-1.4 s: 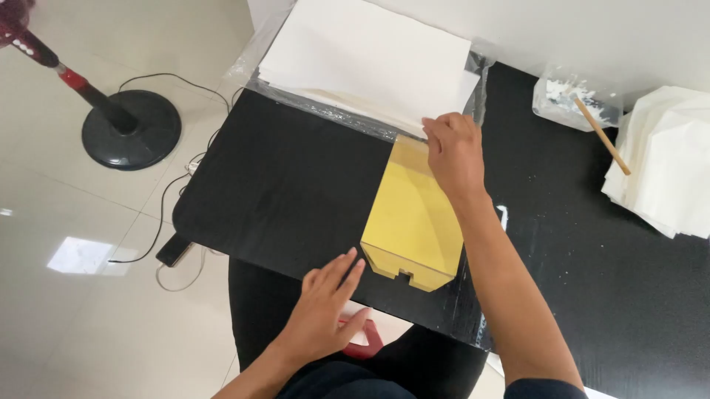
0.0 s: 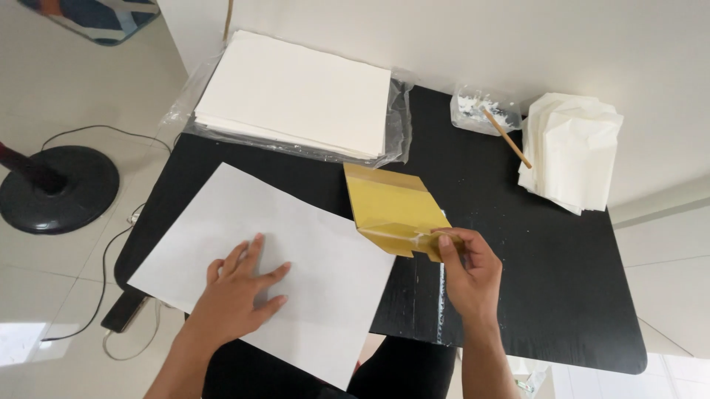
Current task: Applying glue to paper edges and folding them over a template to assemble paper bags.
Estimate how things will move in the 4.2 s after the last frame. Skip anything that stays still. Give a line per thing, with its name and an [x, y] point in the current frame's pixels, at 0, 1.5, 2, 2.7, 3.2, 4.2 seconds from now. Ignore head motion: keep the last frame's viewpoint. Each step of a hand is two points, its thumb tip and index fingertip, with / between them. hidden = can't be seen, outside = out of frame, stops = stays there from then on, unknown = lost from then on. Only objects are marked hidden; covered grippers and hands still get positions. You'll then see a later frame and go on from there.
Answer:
yellow cardboard template: [397, 213] [367, 240] [363, 213] [369, 210] [368, 217] [371, 221]
white paper sheet: [266, 269] [310, 268] [307, 268] [317, 265] stops
left hand: [283, 298]/[289, 269] [325, 293]/[321, 250] [322, 300]/[323, 263] [331, 298]/[319, 246] [335, 315]/[320, 243] [340, 311]/[321, 246]
right hand: [443, 237]/[437, 234] [427, 236]/[430, 226] [395, 226]/[418, 199] [386, 292]/[377, 278] [384, 301]/[376, 284] [379, 302]/[375, 285]

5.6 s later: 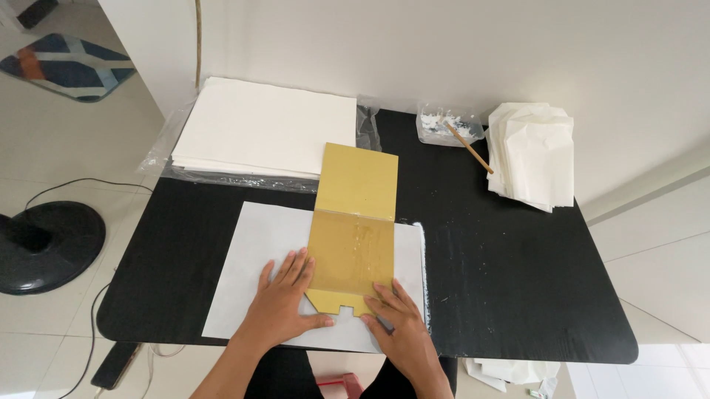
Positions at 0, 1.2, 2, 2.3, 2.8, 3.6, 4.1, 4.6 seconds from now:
yellow cardboard template: [354, 228] [356, 230] [355, 193] stops
white paper sheet: [316, 277] [318, 277] [315, 276] [344, 278] [357, 284] stops
left hand: [334, 321]/[311, 258] [335, 321]/[313, 258] [260, 333]/[218, 263] [229, 247]/[270, 245] [354, 249]/[328, 227] [349, 268]/[335, 233] [338, 341]/[321, 285] [328, 310]/[325, 269]
right hand: [365, 320]/[366, 298] [366, 319]/[368, 298] [362, 304]/[376, 274] [362, 304]/[375, 275] [373, 308]/[376, 276] [356, 259]/[364, 232] [351, 261]/[357, 228] [350, 260]/[358, 228]

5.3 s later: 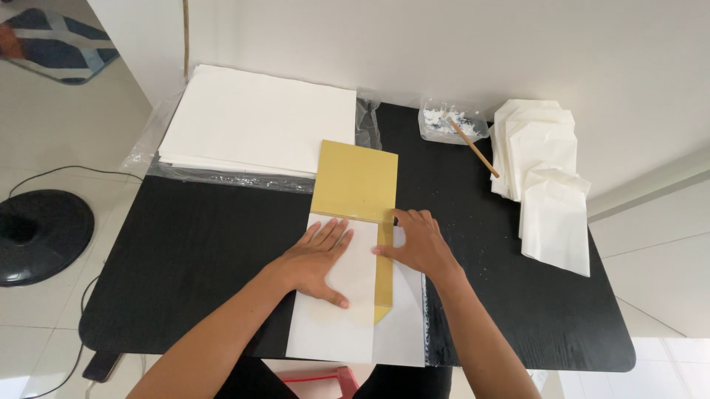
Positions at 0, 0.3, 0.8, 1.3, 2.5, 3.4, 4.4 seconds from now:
white paper sheet: [351, 292] [351, 292] [349, 292] [346, 288] [347, 286] [346, 287] [357, 269]
left hand: [355, 311]/[352, 235] [354, 310]/[352, 234] [360, 292]/[353, 236] [363, 286]/[357, 233] [366, 286]/[377, 257] [362, 286]/[365, 229] [358, 292]/[399, 252]
right hand: [372, 250]/[392, 214] [372, 251]/[393, 210] [399, 259]/[415, 222] [382, 260]/[397, 221] [384, 274]/[387, 247] [365, 362]/[393, 302] [497, 225]/[526, 204]

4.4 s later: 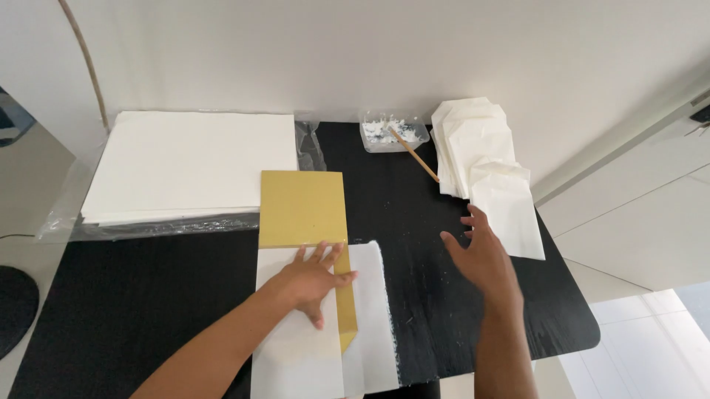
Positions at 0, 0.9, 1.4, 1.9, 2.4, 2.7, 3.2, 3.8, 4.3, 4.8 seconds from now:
wooden glue brush: [414, 154] [421, 129] [422, 125] [421, 131] [437, 132] [467, 123] [443, 195] [434, 200] [446, 196] [437, 198]
left hand: [317, 326]/[356, 276] [340, 306]/[358, 276] [341, 306]/[358, 274] [340, 306]/[358, 274] [332, 301]/[357, 273] [316, 317]/[356, 271] [319, 322]/[357, 274] stops
right hand: [444, 233]/[471, 207] [427, 125]/[421, 129] [423, 120]/[418, 128] [424, 130]/[418, 132] [449, 130]/[440, 130] [496, 113]/[475, 123] [452, 176]/[438, 180] [435, 191]/[426, 192] [453, 190]/[443, 190] [439, 190]/[432, 194]

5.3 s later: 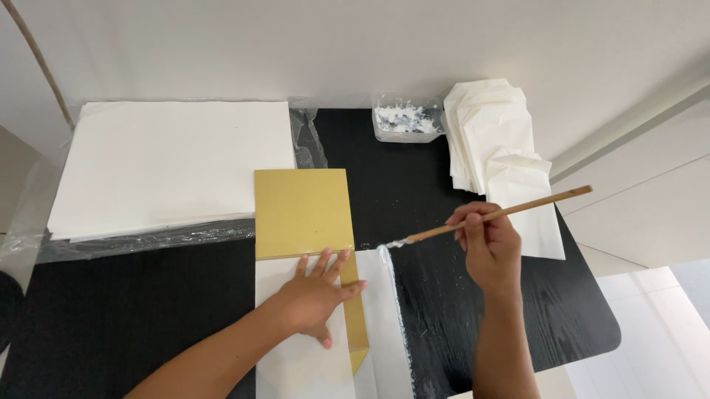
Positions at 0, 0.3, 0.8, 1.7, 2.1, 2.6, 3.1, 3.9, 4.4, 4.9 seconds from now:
wooden glue brush: [488, 217] [460, 259] [472, 268] [462, 264] [459, 264] [460, 267] [476, 288] [479, 299] [480, 293] [480, 281]
left hand: [323, 347]/[365, 286] [320, 351]/[363, 286] [320, 352]/[363, 287] [321, 347]/[362, 287] [322, 346]/[364, 287] [321, 348]/[362, 286] [321, 350]/[362, 286] [319, 347]/[364, 303] stops
right hand: [472, 213]/[458, 216] [440, 254]/[431, 251] [453, 262]/[442, 261] [447, 262]/[438, 271] [442, 260]/[433, 268] [442, 264]/[429, 273] [454, 281]/[441, 287] [462, 295]/[451, 302] [442, 276]/[447, 276] [444, 274]/[445, 276]

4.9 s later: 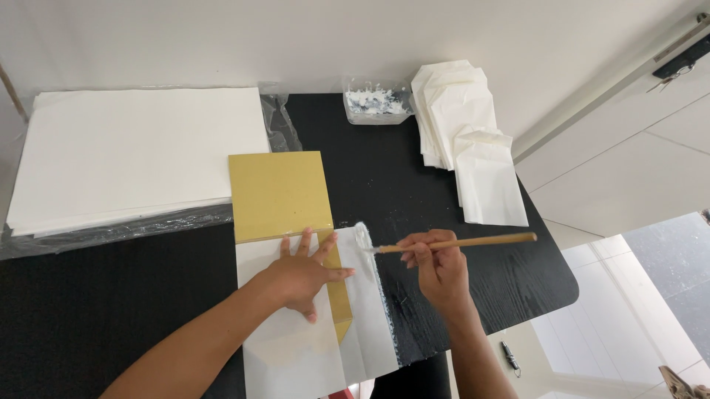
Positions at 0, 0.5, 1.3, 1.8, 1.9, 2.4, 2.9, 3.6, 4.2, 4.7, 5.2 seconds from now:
wooden glue brush: [453, 244] [441, 235] [440, 243] [440, 248] [437, 253] [489, 139] [417, 99] [427, 98] [424, 102] stops
left hand: [307, 320]/[348, 275] [307, 320]/[348, 275] [308, 318]/[349, 275] [309, 318]/[349, 275] [309, 317]/[349, 276] [310, 319]/[354, 274] [309, 303]/[354, 271] [311, 302]/[355, 273] [320, 297]/[355, 274] [304, 281]/[355, 271] [321, 294]/[354, 274]
right hand: [419, 240]/[420, 242] [417, 239]/[416, 245] [414, 246]/[414, 249] [412, 252]/[413, 256] [410, 260]/[412, 263] [460, 133]/[464, 132] [404, 99]/[407, 97] [409, 95]/[413, 97] [408, 98]/[412, 100] stops

